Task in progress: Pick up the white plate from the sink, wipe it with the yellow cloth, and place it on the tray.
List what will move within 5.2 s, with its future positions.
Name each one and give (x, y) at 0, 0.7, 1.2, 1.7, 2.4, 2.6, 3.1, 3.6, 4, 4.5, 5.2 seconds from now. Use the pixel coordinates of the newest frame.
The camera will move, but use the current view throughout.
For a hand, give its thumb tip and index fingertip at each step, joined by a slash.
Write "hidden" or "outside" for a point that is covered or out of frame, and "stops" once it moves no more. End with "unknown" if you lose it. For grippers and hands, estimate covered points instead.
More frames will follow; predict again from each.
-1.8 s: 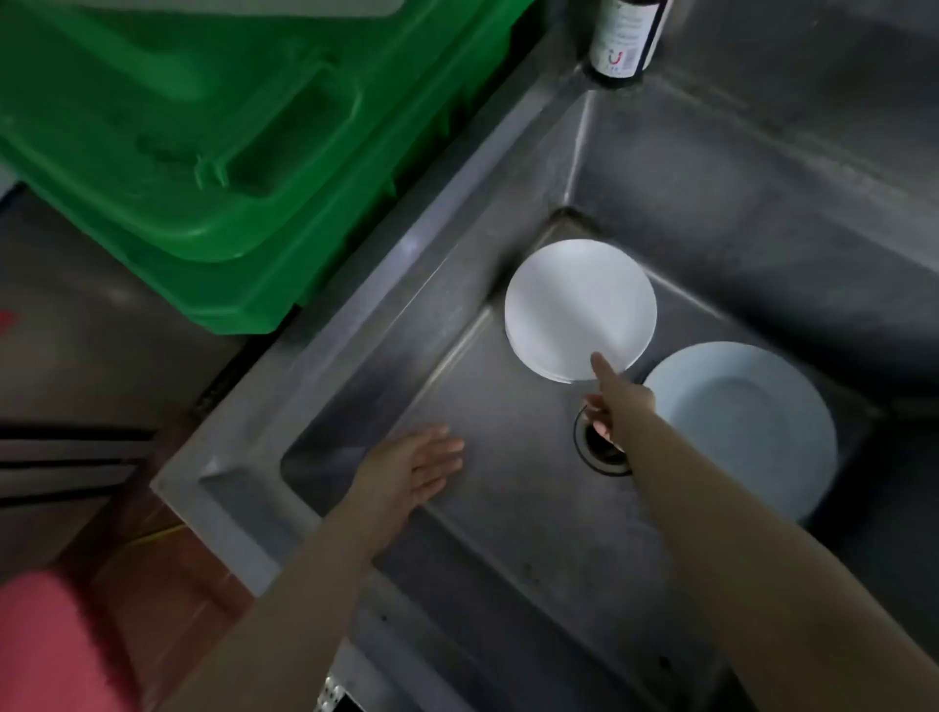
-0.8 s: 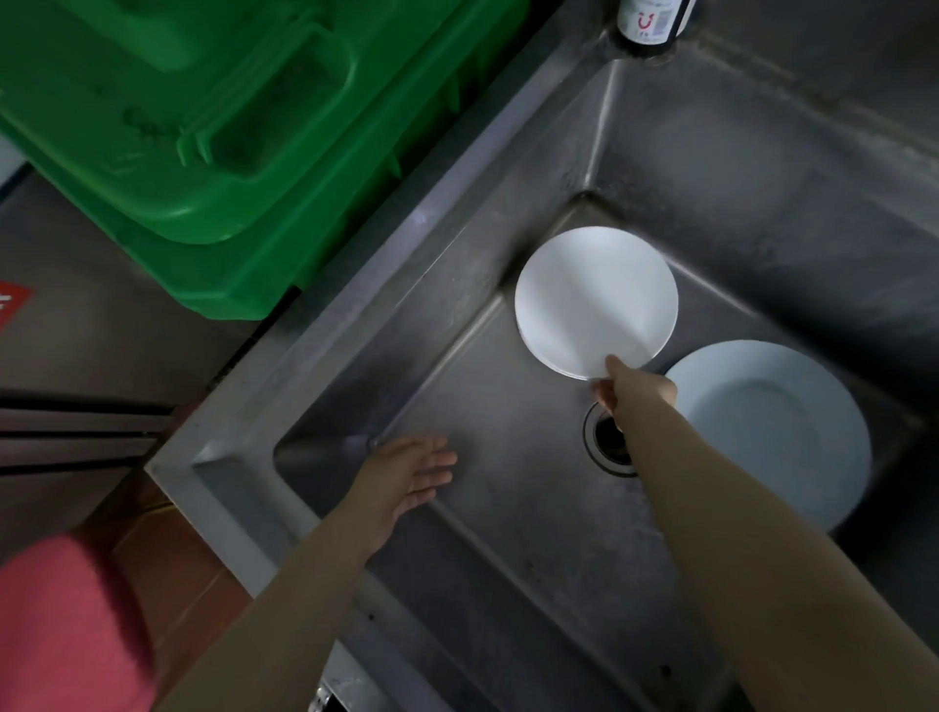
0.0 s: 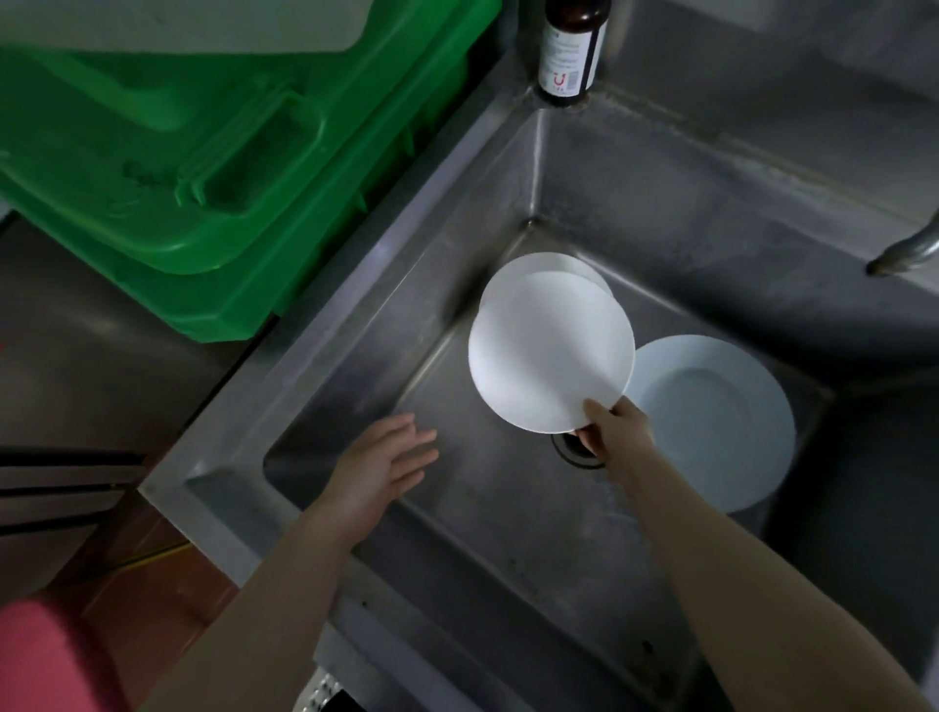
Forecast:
white plate: (550, 352) (460, 409) (496, 671) outside outside outside outside hidden hidden hidden hidden
left hand: (412, 428)/(416, 415) (369, 396)/(364, 369) (391, 505)/(416, 494) outside outside outside outside unknown
right hand: (588, 409)/(586, 410) (610, 473)/(612, 440) outside outside outside outside unknown

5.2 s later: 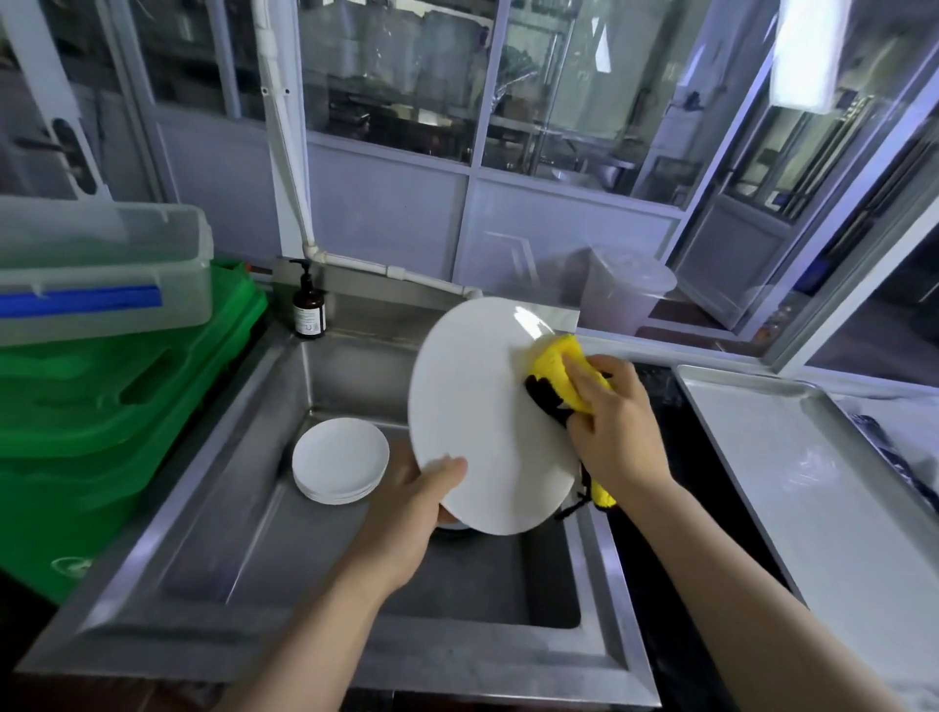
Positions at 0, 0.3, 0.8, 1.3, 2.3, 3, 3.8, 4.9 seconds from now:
white plate: (496, 415) (495, 416) (493, 442) (487, 445) (461, 399) (525, 391) (470, 383) (476, 398)
yellow cloth with black trim: (565, 385) (552, 361) (469, 389) (416, 426) (518, 410) (585, 474) (617, 411) (576, 374)
left hand: (469, 462)/(477, 436) (465, 487)/(479, 447) (458, 496)/(476, 460) (467, 509)/(468, 455) (428, 468)/(442, 418) (434, 438)/(491, 379) (415, 410)/(428, 382) (451, 458)/(431, 481)
right hand: (582, 419)/(562, 357) (569, 392)/(559, 322) (521, 426)/(482, 354) (483, 471)/(424, 400) (544, 412)/(536, 361) (616, 371)/(567, 352) (608, 378)/(604, 362) (573, 348)/(558, 334)

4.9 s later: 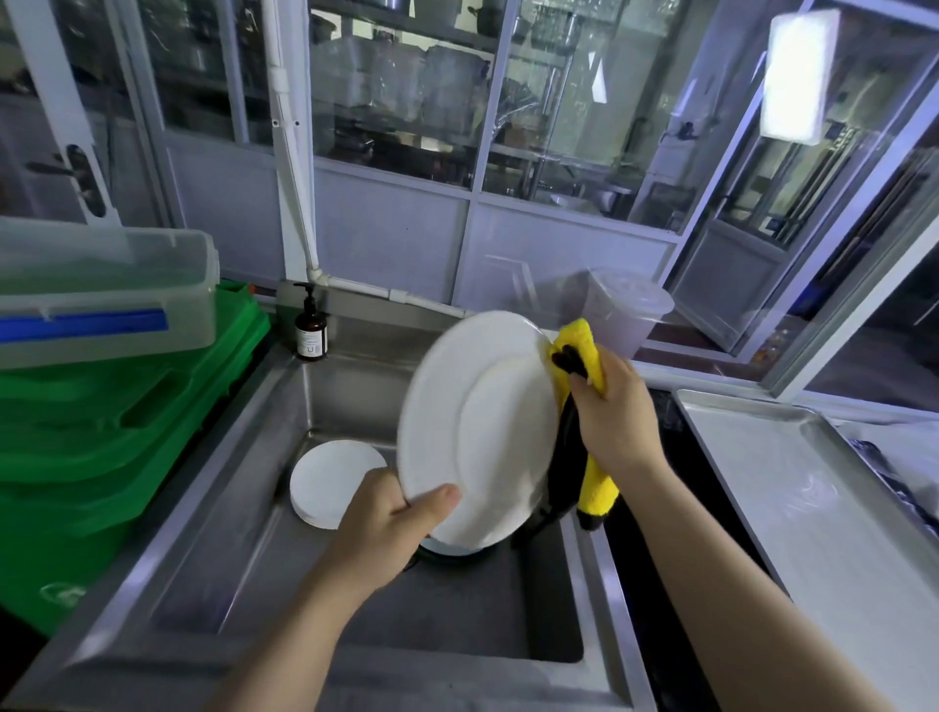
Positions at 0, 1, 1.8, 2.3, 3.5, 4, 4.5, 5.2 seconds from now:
white plate: (480, 429) (426, 434) (455, 424) (441, 413) (454, 400) (435, 336) (506, 368) (526, 391)
yellow cloth with black trim: (581, 411) (503, 439) (475, 446) (566, 494) (591, 416) (504, 427) (547, 442) (537, 510)
left hand: (455, 490)/(434, 512) (409, 458)/(420, 444) (429, 463)/(445, 445) (391, 455)/(411, 423) (401, 397)/(414, 379) (430, 367)/(454, 361) (501, 440)/(433, 488) (435, 426)/(448, 331)
right hand: (575, 377)/(560, 364) (537, 479)/(499, 413) (511, 489)/(467, 418) (576, 432)/(566, 426) (581, 389)/(583, 395) (479, 426)/(487, 394) (554, 385)/(555, 407) (576, 432)/(557, 406)

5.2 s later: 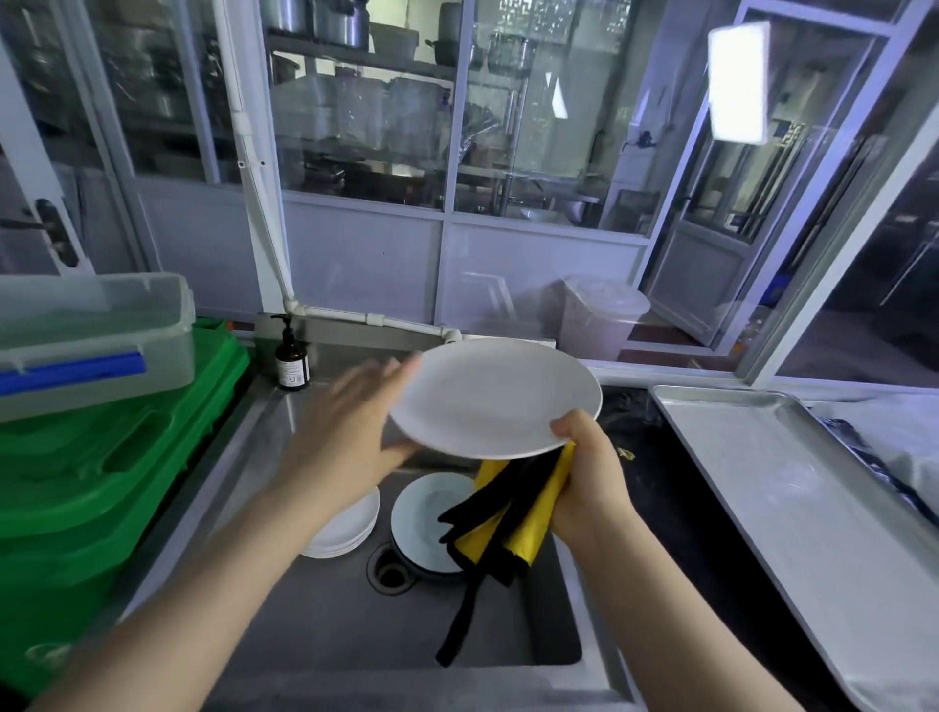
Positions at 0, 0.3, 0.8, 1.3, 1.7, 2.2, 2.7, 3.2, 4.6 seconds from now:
white plate: (494, 398) (472, 408) (441, 433) (470, 440) (433, 439) (442, 469) (470, 531) (451, 567) (612, 483)
yellow cloth with black trim: (514, 511) (517, 540) (555, 460) (435, 426) (457, 496) (498, 512) (569, 515) (580, 620) (583, 664)
left hand: (411, 440)/(415, 348) (378, 412)/(424, 406) (405, 491)/(423, 448) (454, 520)/(461, 472) (398, 459)/(437, 460) (416, 524)/(422, 478) (444, 579)/(446, 535) (424, 613)/(429, 583) (526, 467)/(537, 459)
right hand: (543, 432)/(525, 410) (545, 434)/(520, 412) (546, 428)/(553, 431) (453, 465)/(421, 406) (437, 524)/(399, 494) (536, 539)/(477, 507) (592, 545)/(561, 498) (601, 645)/(567, 591) (670, 528)/(668, 512)

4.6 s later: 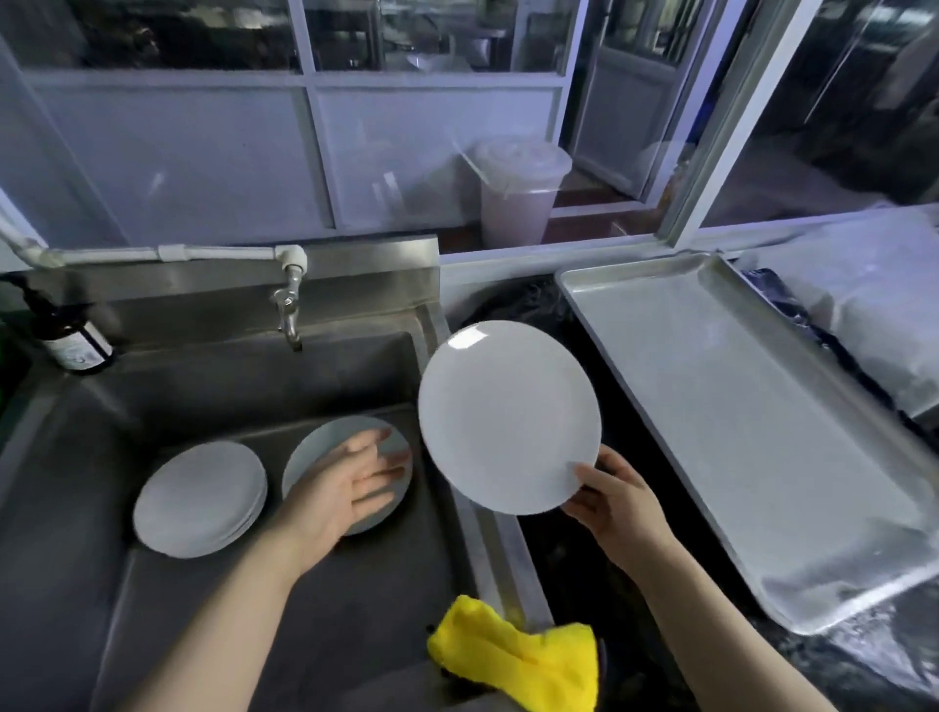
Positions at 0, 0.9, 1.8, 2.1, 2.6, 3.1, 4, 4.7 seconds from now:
white plate: (509, 417) (677, 324) (666, 314) stops
white plate: (200, 496) (200, 496) (200, 496) (200, 496) (200, 496) (200, 496) (200, 496) (223, 498)
left hand: (374, 444)/(393, 425) (464, 368)/(477, 356) (497, 375)/(512, 363) (482, 373)/(498, 359) (282, 452)/(303, 430) outside (30, 672)/(47, 643) (59, 660)/(77, 631)
right hand: (572, 471)/(568, 453) (686, 358)/(687, 356) (685, 343)/(673, 355) (668, 352)/(649, 353) (487, 392)/(465, 395) (262, 507)/(255, 508) (232, 503)/(243, 519) (252, 520)/(260, 514)

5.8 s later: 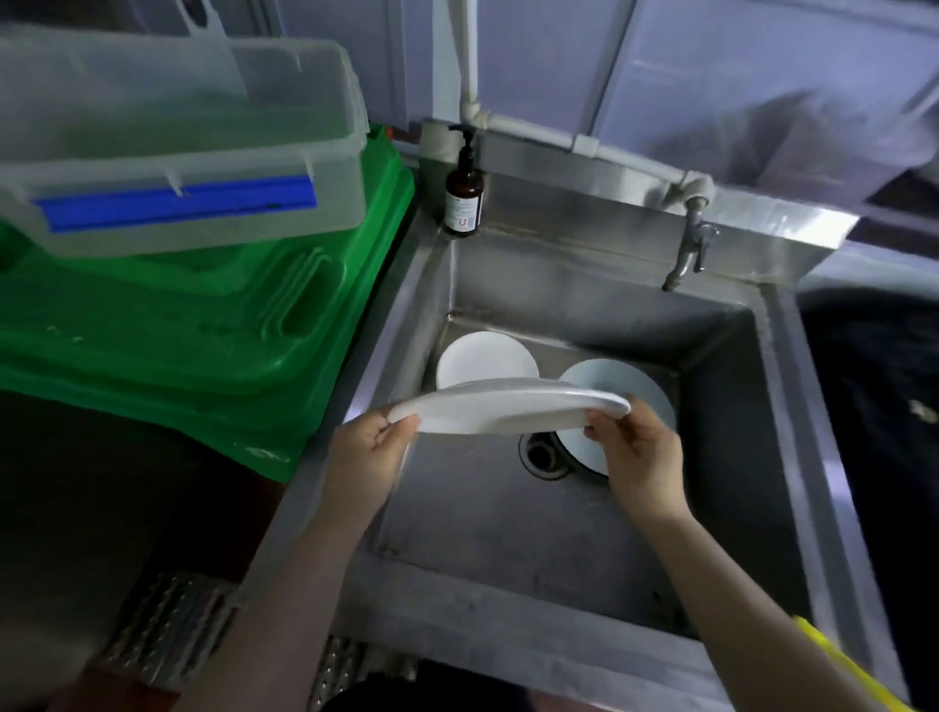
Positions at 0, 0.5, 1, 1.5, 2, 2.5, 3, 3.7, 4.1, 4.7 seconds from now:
white plate: (509, 407) (552, 476) (642, 474) (705, 555) (697, 509) (753, 498) (738, 363) (756, 384) (779, 397) (803, 428)
yellow cloth with black trim: (848, 664) (848, 664) (848, 664) (848, 664) (862, 697) (929, 504) (861, 507) (812, 499) (844, 447) (818, 412)
left hand: (409, 418)/(412, 433) (439, 462)/(456, 460) (538, 483)/(553, 517) (628, 574)/(644, 547) (650, 546)/(672, 513) (713, 569)/(714, 504) (732, 490)/(717, 408) (744, 520)/(734, 414) (755, 520)/(751, 432) (759, 528)/(794, 452)
right hand: (592, 413)/(586, 397) (662, 502)/(661, 499) (754, 512)/(757, 515) (845, 573)/(827, 562) (834, 695)/(801, 626) (926, 539)/(936, 488) (899, 551)/(842, 485) (870, 544)/(778, 476) (856, 479)/(808, 418) (799, 464)/(788, 374)

